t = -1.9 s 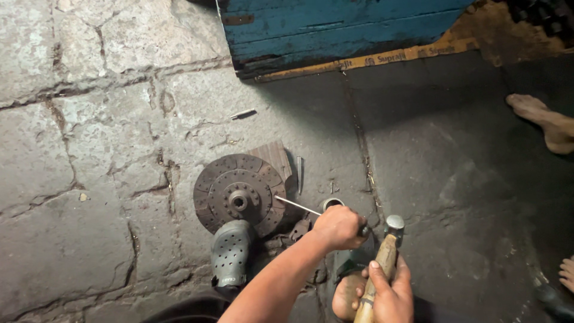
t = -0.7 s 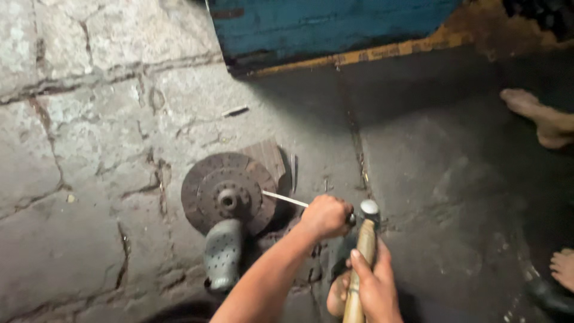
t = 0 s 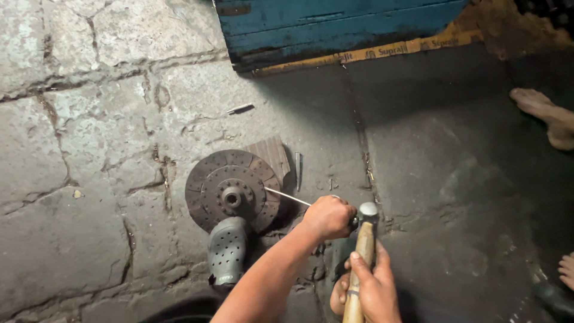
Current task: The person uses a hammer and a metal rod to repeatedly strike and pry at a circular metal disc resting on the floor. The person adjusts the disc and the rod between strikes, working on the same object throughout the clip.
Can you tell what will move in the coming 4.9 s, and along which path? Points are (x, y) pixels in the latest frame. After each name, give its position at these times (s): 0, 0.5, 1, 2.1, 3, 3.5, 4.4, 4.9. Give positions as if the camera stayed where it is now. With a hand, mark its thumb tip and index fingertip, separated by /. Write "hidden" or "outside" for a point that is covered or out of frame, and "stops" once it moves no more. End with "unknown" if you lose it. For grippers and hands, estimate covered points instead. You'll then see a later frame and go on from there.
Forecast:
wooden-handled hammer: (362, 253) (378, 254) (382, 262) (277, 291) (266, 292) stops
long screwdriver with dark green handle: (311, 205) (311, 202) (313, 203) outside outside outside (87, 261) (102, 218)
left hand: (349, 228)/(348, 220) (352, 218)/(347, 214) (360, 179)/(347, 184) unknown
right hand: (355, 259)/(370, 241) (372, 247)/(381, 241) (376, 247)/(372, 251) (263, 282)/(264, 273) (261, 235)/(270, 233) (269, 217)/(270, 222) (261, 234)/(269, 227) (271, 202)/(274, 186)

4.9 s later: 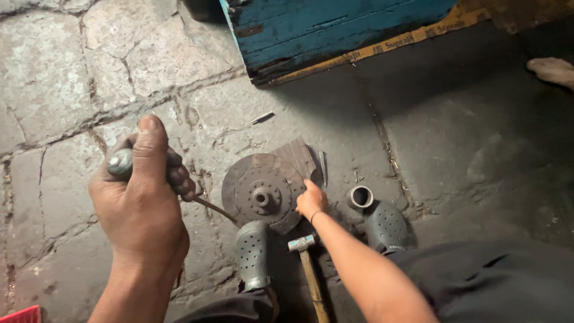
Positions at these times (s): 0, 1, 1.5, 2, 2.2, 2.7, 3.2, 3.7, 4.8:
long screwdriver with dark green handle: (175, 189) (229, 183) (232, 176) (221, 180) (221, 177) (227, 171) (225, 168) (218, 165) (140, 196)
bunch of broken clutch lining pieces: (342, 234) (338, 239) (333, 222) (334, 207) (336, 203) stops
left hand: (149, 124)/(163, 149) (235, 101)/(242, 143) (232, 103)/(238, 146) (223, 107)/(229, 148) (226, 106)/(232, 149) (233, 105)/(239, 145) (235, 103)/(241, 139) (229, 97)/(232, 138) (91, 116)/(115, 149)
right hand: (304, 197)/(305, 182) (341, 252)/(343, 257) (335, 243)/(337, 248) (343, 220)/(341, 220) (328, 228)/(341, 223) (310, 223)/(308, 216) (316, 226)/(313, 213) (298, 217)/(302, 205) (303, 214)/(315, 203)

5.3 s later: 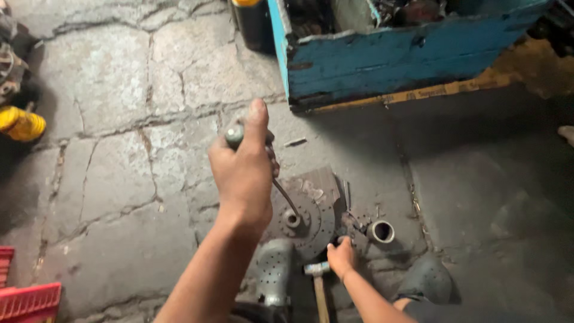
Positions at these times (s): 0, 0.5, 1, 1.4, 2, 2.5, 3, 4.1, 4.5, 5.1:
wooden-handled hammer: (319, 289) (319, 289) (319, 289) (316, 293) outside (340, 306) (345, 291) (364, 271) (360, 265) (351, 262)
long screwdriver with dark green handle: (265, 172) (277, 162) (275, 157) (287, 170) (290, 184) (285, 190) (264, 198) (286, 183) (255, 189) (294, 181)
left hand: (258, 102)/(264, 133) (273, 100)/(274, 133) (294, 96)/(293, 137) (317, 118)/(305, 149) (333, 116)/(316, 151) (319, 124)/(310, 153) (279, 125)/(282, 152) (306, 110)/(305, 137) (268, 118)/(270, 143) (318, 132)/(311, 149)
right hand: (331, 242)/(342, 235) (327, 243)/(338, 235) (318, 270)/(337, 264) (325, 302)/(337, 286) (323, 312)/(328, 315) (325, 264)/(328, 271) (333, 260)/(334, 270) (349, 244)/(351, 247) (347, 245)/(348, 250) (339, 246)/(339, 249)

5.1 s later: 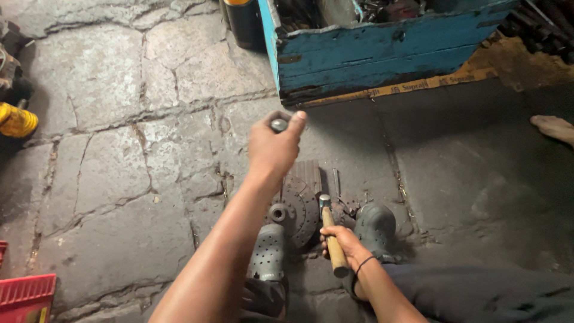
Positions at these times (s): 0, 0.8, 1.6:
wooden-handled hammer: (332, 235) (348, 226) (332, 121)
long screwdriver with dark green handle: (281, 160) (284, 158) (297, 160)
left hand: (300, 118)/(295, 133) (283, 121)/(286, 132) (303, 125)/(301, 144)
right hand: (321, 233)/(322, 236) (336, 224)/(339, 221) (325, 144)/(330, 113)

